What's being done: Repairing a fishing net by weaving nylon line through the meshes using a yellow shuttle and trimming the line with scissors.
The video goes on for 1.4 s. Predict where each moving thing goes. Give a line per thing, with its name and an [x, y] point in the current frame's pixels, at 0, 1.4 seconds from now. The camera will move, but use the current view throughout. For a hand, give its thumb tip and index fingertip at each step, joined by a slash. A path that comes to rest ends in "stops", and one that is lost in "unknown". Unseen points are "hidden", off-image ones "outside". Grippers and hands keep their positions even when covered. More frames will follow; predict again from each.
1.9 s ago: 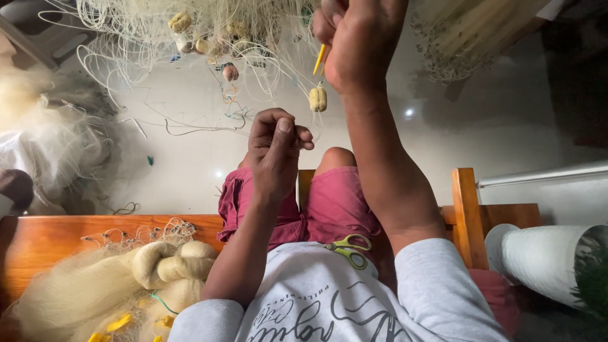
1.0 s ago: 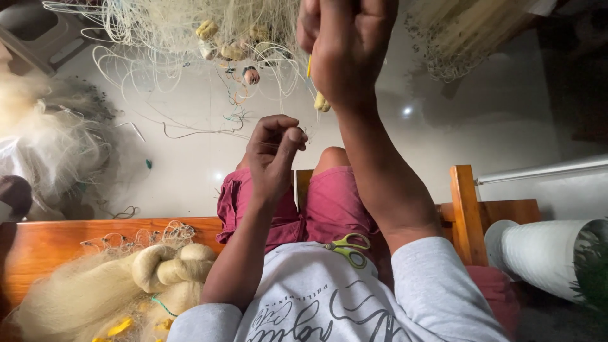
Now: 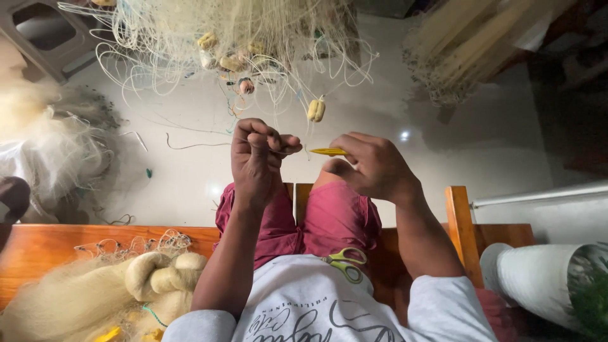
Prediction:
yellow netting shuttle: [332, 151] [404, 150]
nylon fishing net with floats: [237, 38] [251, 41]
left hand: [252, 135]/[265, 129] [289, 138]/[316, 121]
right hand: [330, 159]/[334, 155] [397, 169]/[392, 156]

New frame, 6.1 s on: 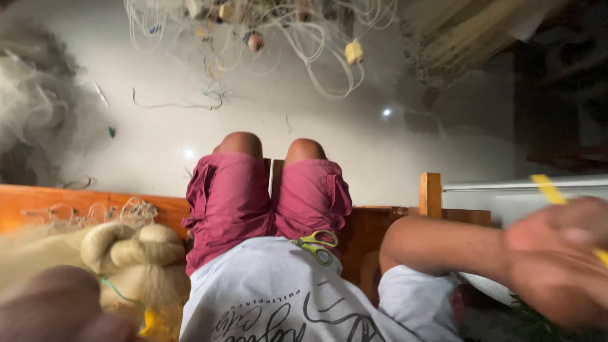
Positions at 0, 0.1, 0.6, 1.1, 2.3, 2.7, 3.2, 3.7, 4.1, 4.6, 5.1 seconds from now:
yellow netting shuttle: [575, 220] [558, 263] [360, 205] [330, 222] [336, 225] [326, 235] [320, 245] [361, 262] [361, 234] [371, 228] [339, 276]
nylon fishing net with floats: [261, 17] [261, 17] outside outside outside outside outside outside outside outside outside
left hand: [112, 261]/[124, 265] [183, 265]/[180, 256] [331, 128]/[320, 89] [317, 51]/[331, 33] [240, 71]/[250, 72] [257, 89]/[267, 76] [249, 98]/[261, 79] [248, 78]/[270, 61] [257, 49]/[267, 32] [237, 81]/[244, 70] [282, 118]/[253, 80]
right hand: outside/[580, 264] [542, 242]/[532, 215] [339, 194]/[335, 180] [311, 211]/[304, 202] [312, 214]/[305, 205] [299, 226]/[292, 216] [290, 237]/[283, 227] [311, 253]/[307, 243] [328, 226]/[319, 215] [338, 220]/[329, 210] [310, 278]/[290, 249]

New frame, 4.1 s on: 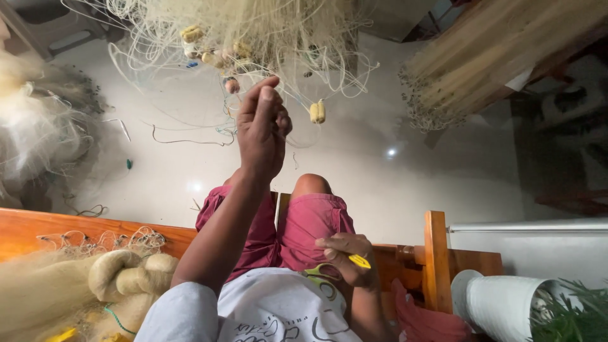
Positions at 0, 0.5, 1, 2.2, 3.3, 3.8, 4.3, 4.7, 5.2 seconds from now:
yellow netting shuttle: [358, 260] [367, 255] [334, 296] [263, 298] [306, 141] [345, 175] [320, 229] [289, 254] [291, 254]
nylon fishing net with floats: [242, 36] [238, 40] [242, 45] [265, 54] [242, 42] [248, 50] [254, 52] [255, 50] [248, 51]
left hand: [268, 94]/[276, 81] [249, 119]/[256, 110] [287, 150]/[263, 118] [309, 143]/[291, 121] [264, 140]/[283, 117] [284, 145]/[289, 128] [289, 148]/[290, 131] [276, 146]/[283, 130] [270, 146]/[277, 131]
right hand: [326, 252]/[318, 242] [335, 247]/[328, 237] [306, 297]/[289, 268] [251, 301]/[237, 301] [310, 148]/[315, 120] [332, 186]/[327, 189] [294, 219]/[285, 205] [279, 244]/[269, 231] [280, 247]/[272, 236]

